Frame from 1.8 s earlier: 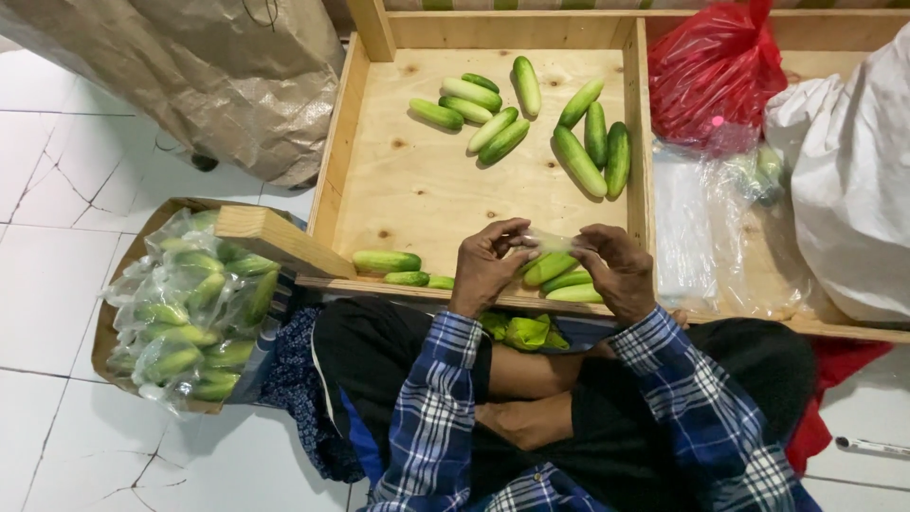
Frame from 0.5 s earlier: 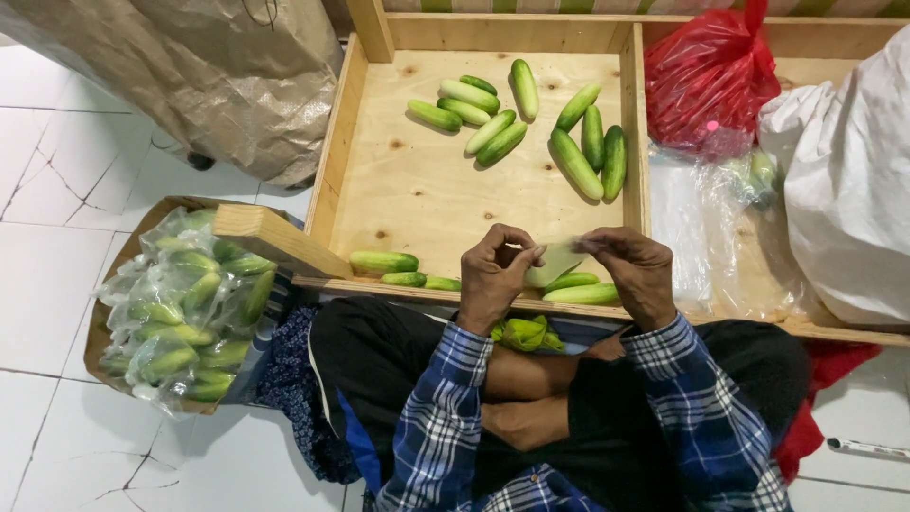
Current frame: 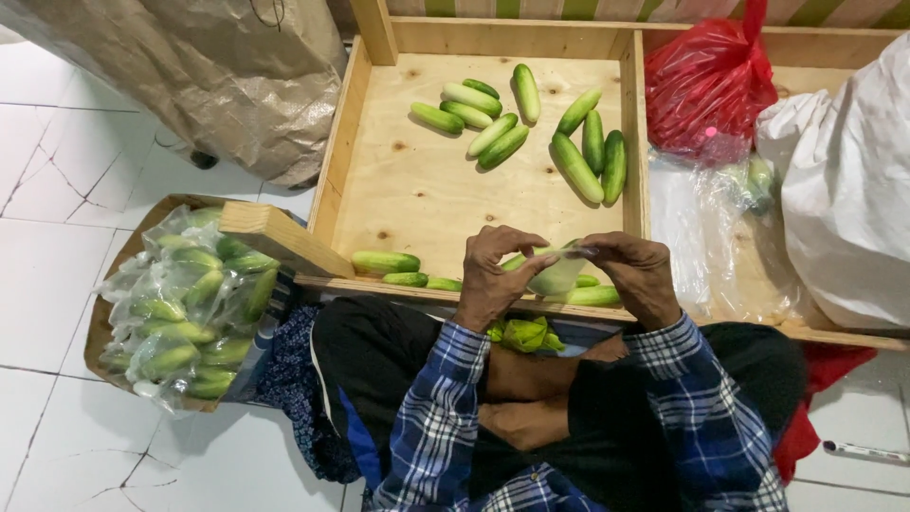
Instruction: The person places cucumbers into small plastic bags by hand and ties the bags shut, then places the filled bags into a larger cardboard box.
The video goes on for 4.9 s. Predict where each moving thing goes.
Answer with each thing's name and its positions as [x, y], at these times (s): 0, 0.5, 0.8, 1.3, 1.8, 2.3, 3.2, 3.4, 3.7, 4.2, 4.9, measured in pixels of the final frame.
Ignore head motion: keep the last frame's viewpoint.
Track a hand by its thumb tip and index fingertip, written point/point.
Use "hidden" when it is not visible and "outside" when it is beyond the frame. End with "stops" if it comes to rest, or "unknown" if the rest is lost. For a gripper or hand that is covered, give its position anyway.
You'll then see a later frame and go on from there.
cucumber in small clear plastic bag: [556, 272] [553, 270] [550, 286] [546, 296] [561, 284] [552, 299] [525, 321] [522, 319] [527, 325] [543, 304] [551, 326]
left hand: [555, 245]/[542, 242] [556, 240]/[551, 242] [570, 254]/[570, 254] [561, 276]/[550, 243] [565, 268]/[568, 259] [582, 278]/[568, 263] [563, 285]/[564, 273] [553, 277]/[557, 286] [551, 282]/[561, 301] [545, 266]/[552, 272] [555, 279]/[559, 288]
right hand: [578, 253]/[579, 244] [560, 264]/[564, 252] [562, 271]/[572, 228] [565, 269]/[577, 259] [574, 263]/[582, 258] [571, 274]/[580, 272] [564, 299]/[560, 268] [569, 298]/[566, 281] [571, 286]/[573, 277] [573, 281]/[569, 247] [565, 279]/[565, 267]

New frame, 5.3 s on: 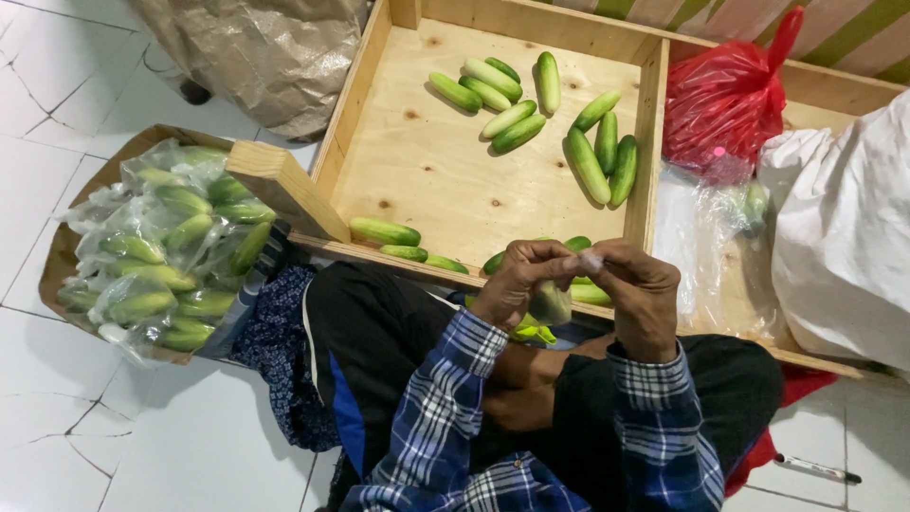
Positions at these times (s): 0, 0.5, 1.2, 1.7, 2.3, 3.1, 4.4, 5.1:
cucumber in small clear plastic bag: [552, 299] [545, 229] [525, 252] [513, 262] [503, 251] [536, 257] [520, 281] [523, 287]
left hand: [580, 259]/[579, 271] [515, 228]/[533, 242] [522, 265]/[522, 270] [515, 254]/[526, 250] [514, 260]/[510, 245] [513, 263]/[511, 251] [506, 267]/[507, 260] [512, 270]/[511, 269]
right hand: [573, 266]/[579, 255] [560, 226]/[563, 216] [544, 296]/[546, 292] [530, 295]/[530, 293] [532, 283]/[533, 280] [534, 279]/[531, 269] [527, 262]/[524, 257] [522, 270]/[523, 261]

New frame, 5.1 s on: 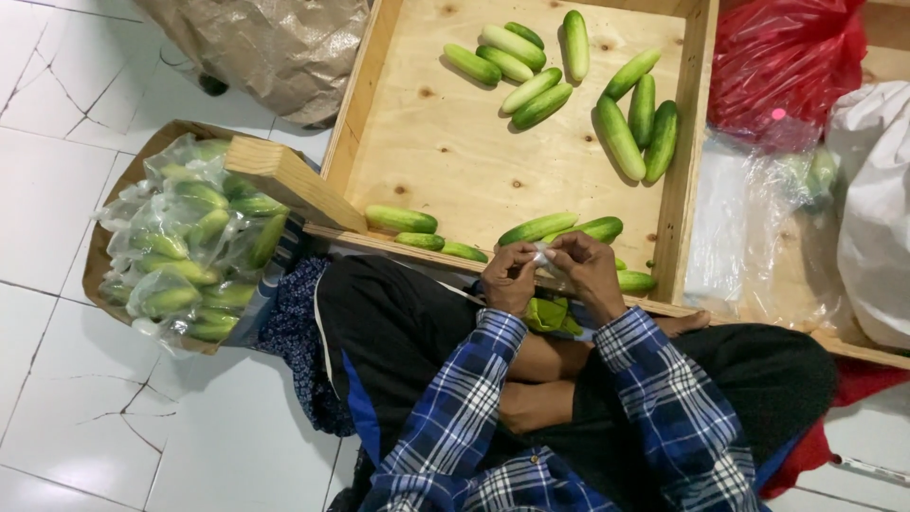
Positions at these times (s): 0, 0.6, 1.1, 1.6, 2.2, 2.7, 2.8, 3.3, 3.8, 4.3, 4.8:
cucumber in small clear plastic bag: [547, 270] [539, 272] [541, 272] [547, 268] [535, 259] [545, 247] [545, 249] [538, 239] [535, 234] [547, 259] [547, 266]
left hand: [535, 252]/[534, 251] [534, 254]/[529, 248] [533, 254]/[533, 248] [532, 255]/[537, 246] [529, 247]/[527, 246] [543, 229]/[518, 249] [539, 236]/[520, 248] [537, 233]/[531, 226] [523, 243]/[536, 232] [536, 244]/[541, 243] [531, 248]/[533, 247]

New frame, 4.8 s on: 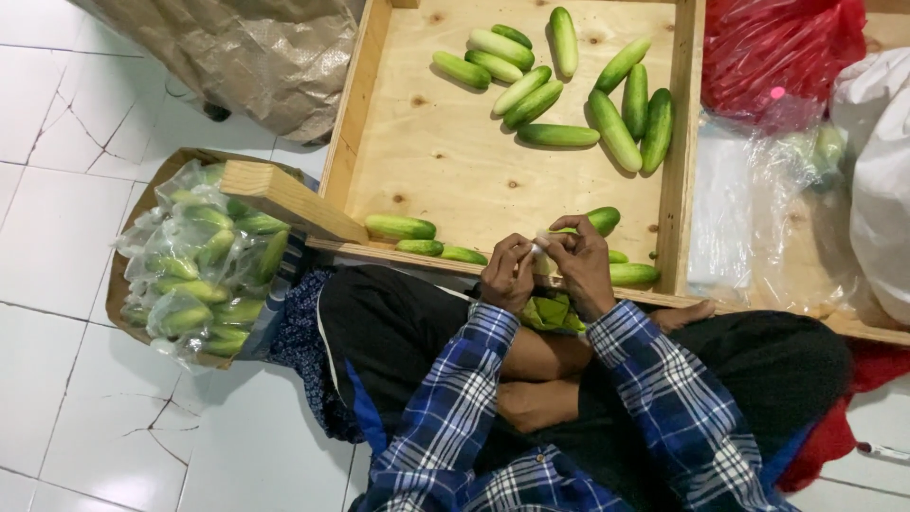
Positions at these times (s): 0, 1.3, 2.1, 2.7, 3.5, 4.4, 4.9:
right hand: [540, 241]/[550, 229] [530, 257]/[529, 260] [525, 261]/[528, 253] [531, 258]/[532, 255] [532, 250]/[533, 241] [528, 256]/[527, 253] [532, 271]/[526, 225]

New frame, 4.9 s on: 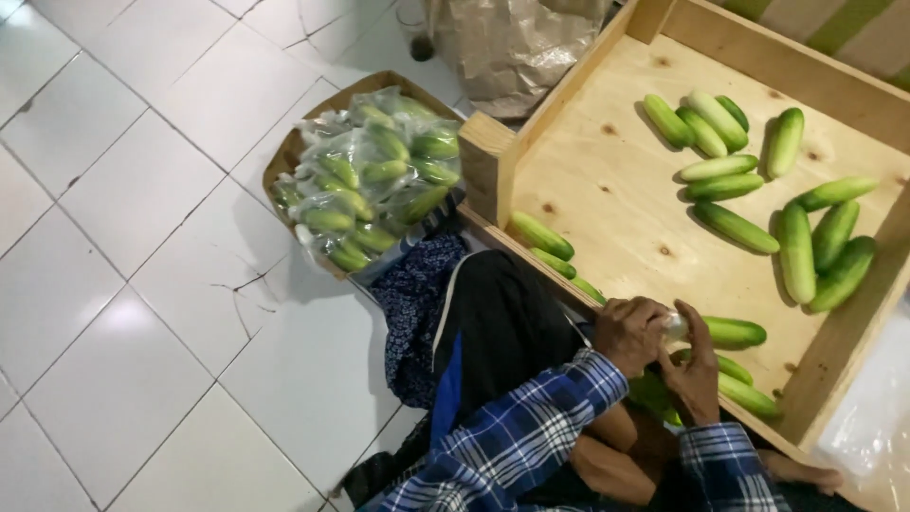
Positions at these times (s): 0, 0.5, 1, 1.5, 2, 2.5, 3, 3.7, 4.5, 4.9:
cucumber in small clear plastic bag: [668, 331] [620, 314] [445, 231] [412, 161] [416, 149] stops
left hand: [670, 316]/[670, 317] [603, 286]/[603, 292] [383, 203]/[392, 207] [363, 139]/[370, 144] [366, 120]/[372, 124] [359, 120]/[359, 124] [357, 115]/[362, 125] [356, 119]/[357, 122] [396, 174]/[396, 174] [439, 204]/[442, 209]
right hand: [660, 342]/[684, 298] [628, 328]/[643, 300] [464, 255]/[478, 229] [419, 191]/[431, 170] [412, 185]/[452, 149] [408, 189]/[449, 151] [408, 193]/[452, 154] [405, 190]/[447, 159] [425, 207]/[453, 184] [447, 221]/[452, 199]

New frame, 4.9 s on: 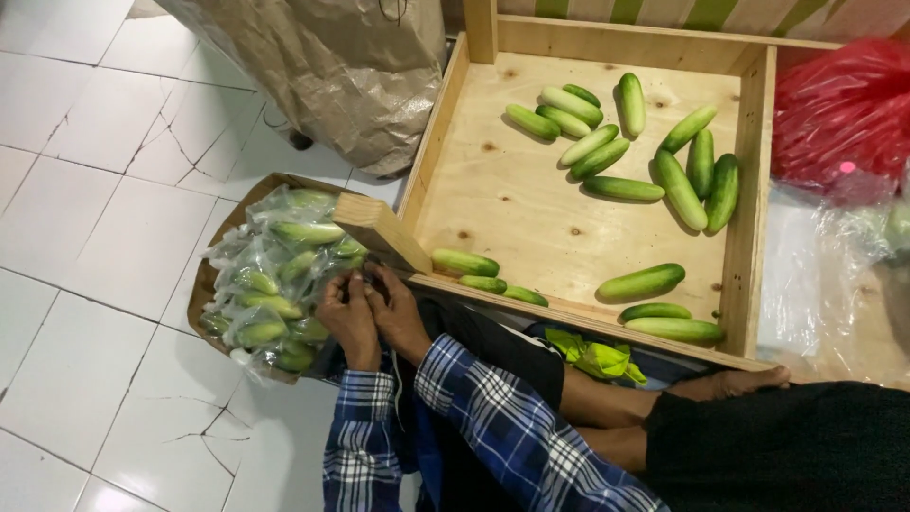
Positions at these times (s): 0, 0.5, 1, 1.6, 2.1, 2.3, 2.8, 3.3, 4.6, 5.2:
plump pale green cucumber: [465, 263] [465, 263] [466, 262] [485, 120] stops
small green cucumber: [482, 284] [482, 284] [487, 285] [555, 278] [592, 280] [593, 280] [590, 283] [573, 271] [629, 318] [626, 300]
bright yellow-green cloth: [594, 356] [594, 356] [594, 356] [594, 356] [594, 356] [594, 356] [578, 351] [573, 352] [667, 279] [618, 321]
left hand: [354, 274]/[359, 277] [440, 265]/[446, 256] [480, 282]/[485, 266] [566, 293]/[565, 260] [589, 270]/[590, 257] [587, 268]/[587, 254] [581, 268]/[585, 259] [560, 255]/[572, 245] [625, 296]/[629, 285] [625, 301]/[618, 271]
right hand: [365, 287]/[364, 265] [451, 274]/[448, 251] [491, 286]/[495, 279] [565, 270]/[567, 273] [622, 308]/[622, 307] [605, 361]/[607, 341] [595, 368]/[600, 342] [597, 356]/[590, 349] [685, 297]/[680, 277] [642, 343]/[627, 325]

